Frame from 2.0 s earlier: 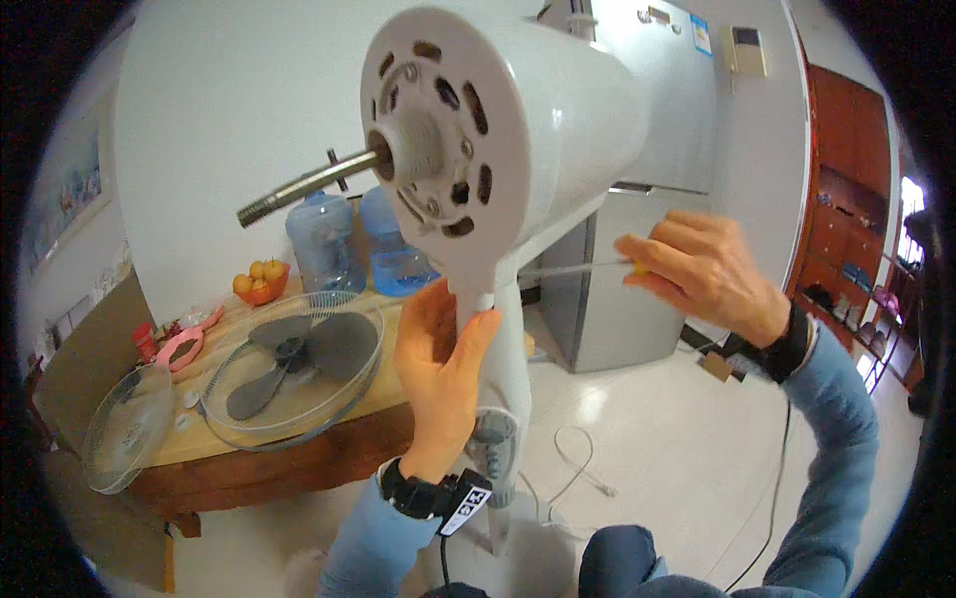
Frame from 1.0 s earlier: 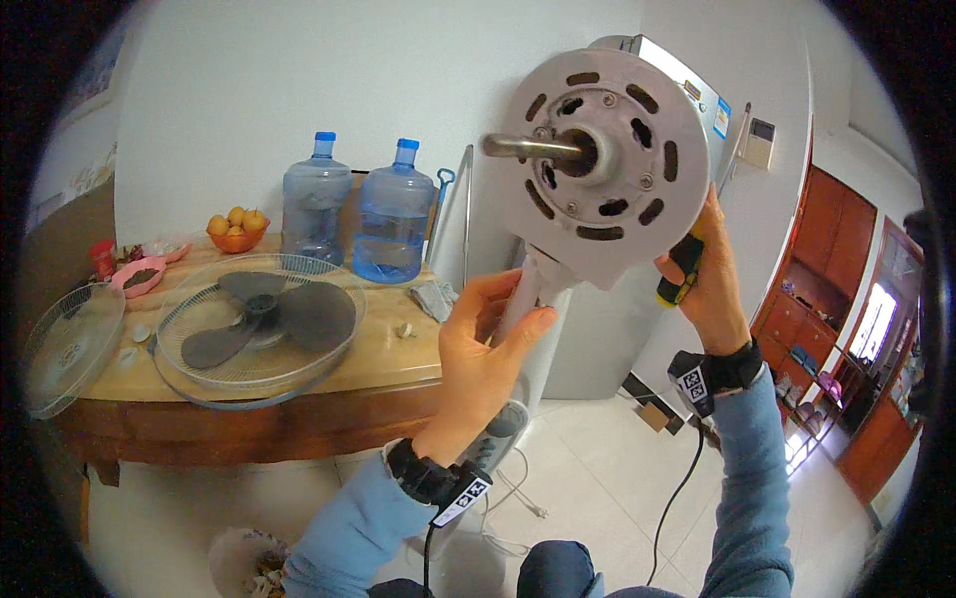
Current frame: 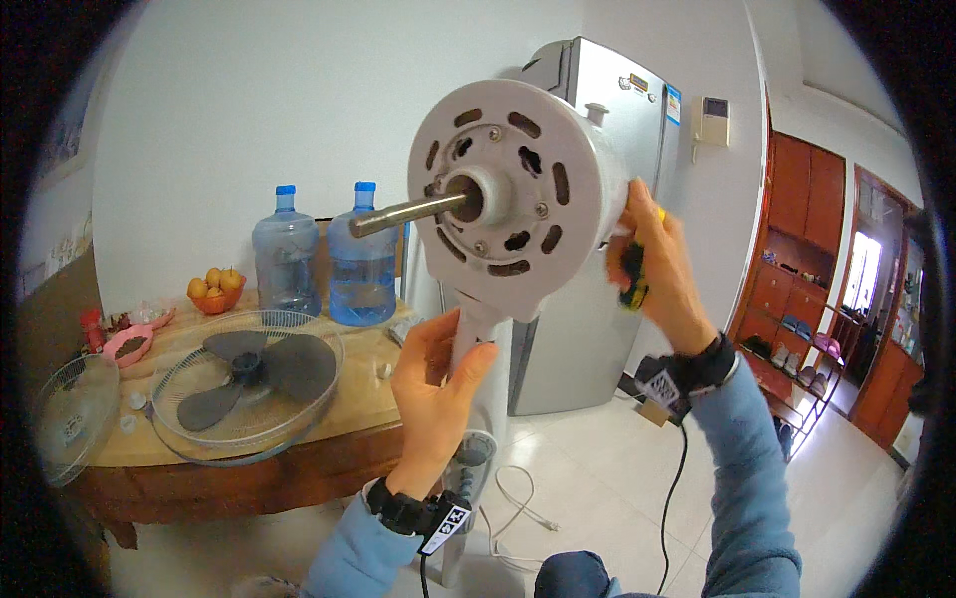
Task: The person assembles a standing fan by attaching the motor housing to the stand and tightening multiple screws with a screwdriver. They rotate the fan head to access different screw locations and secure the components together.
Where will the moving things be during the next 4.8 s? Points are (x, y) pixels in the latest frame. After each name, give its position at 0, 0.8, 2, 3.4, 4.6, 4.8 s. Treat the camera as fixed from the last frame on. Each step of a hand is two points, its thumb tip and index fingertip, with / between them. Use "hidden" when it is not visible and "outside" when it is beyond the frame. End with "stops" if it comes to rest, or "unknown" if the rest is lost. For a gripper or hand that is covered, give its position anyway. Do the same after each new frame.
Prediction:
yellow and green screwdriver: (645, 242) (626, 81) (614, 219) (569, 333) (575, 266) (573, 265)
left hand: (490, 348)/(459, 316) (500, 345)/(472, 310) (489, 345)/(457, 312) (491, 344)/(458, 312) (477, 349)/(441, 311) (475, 341)/(409, 278)
right hand: (643, 182)/(607, 209) (581, 91)/(580, 109) (606, 169)/(565, 206) (533, 316)/(518, 315) (604, 221)/(529, 244) (604, 220)/(536, 255)

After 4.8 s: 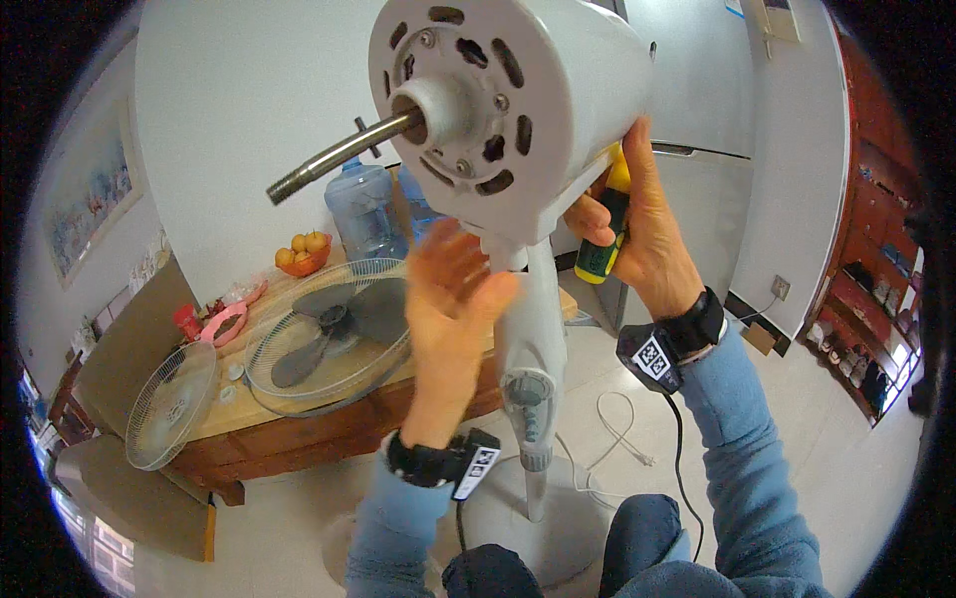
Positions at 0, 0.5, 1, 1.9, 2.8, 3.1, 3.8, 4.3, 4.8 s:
yellow and green screwdriver: (618, 172) (575, 190) (498, 167) (521, 188) (685, 168) (606, 209) (478, 291) (446, 313) (392, 294)
white fan motor head: (505, 105) (524, 86) (476, 83) (509, 83) (518, 114) (521, 107) (538, 95) stops
left hand: (510, 273)/(443, 212) (448, 174)/(390, 99) (433, 166)/(347, 110) (546, 143)/(420, 87) (530, 265)/(491, 212) (563, 281)/(497, 217) (373, 411)/(370, 400) (374, 411)/(377, 400) (369, 433)/(374, 430)
right hand: (646, 113)/(573, 166) (622, 126)/(550, 151) (629, 119)/(551, 160) (607, 116)/(543, 142) (642, 113)/(607, 118) (659, 114)/(611, 134) (584, 317)/(577, 302) (507, 297)/(509, 273) (686, 359)/(681, 360)

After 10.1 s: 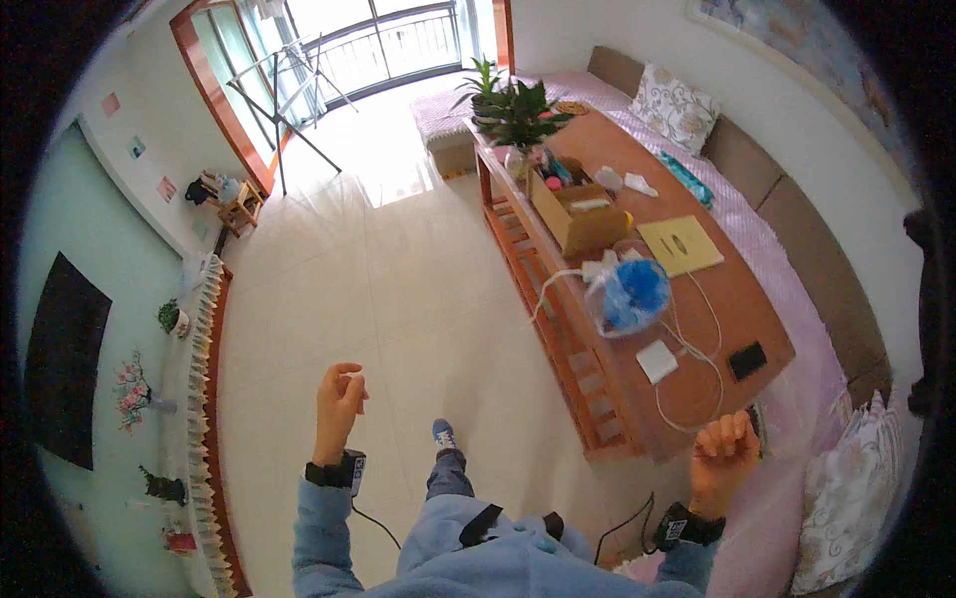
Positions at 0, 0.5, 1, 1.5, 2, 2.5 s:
black smartphone: hidden hidden (527, 145) (527, 145) (477, 166) (467, 348)
left hand: (359, 376)/(359, 368) (421, 180)/(423, 181) (483, 154)/(484, 153) (515, 164)/(518, 162) (474, 166)/(478, 165) (481, 332)/(489, 334)
right hand: (752, 421)/(743, 437) (695, 247)/(687, 259) (652, 155)/(647, 161) (540, 175)/(528, 173) (465, 284)/(457, 276) (445, 383)/(459, 374)

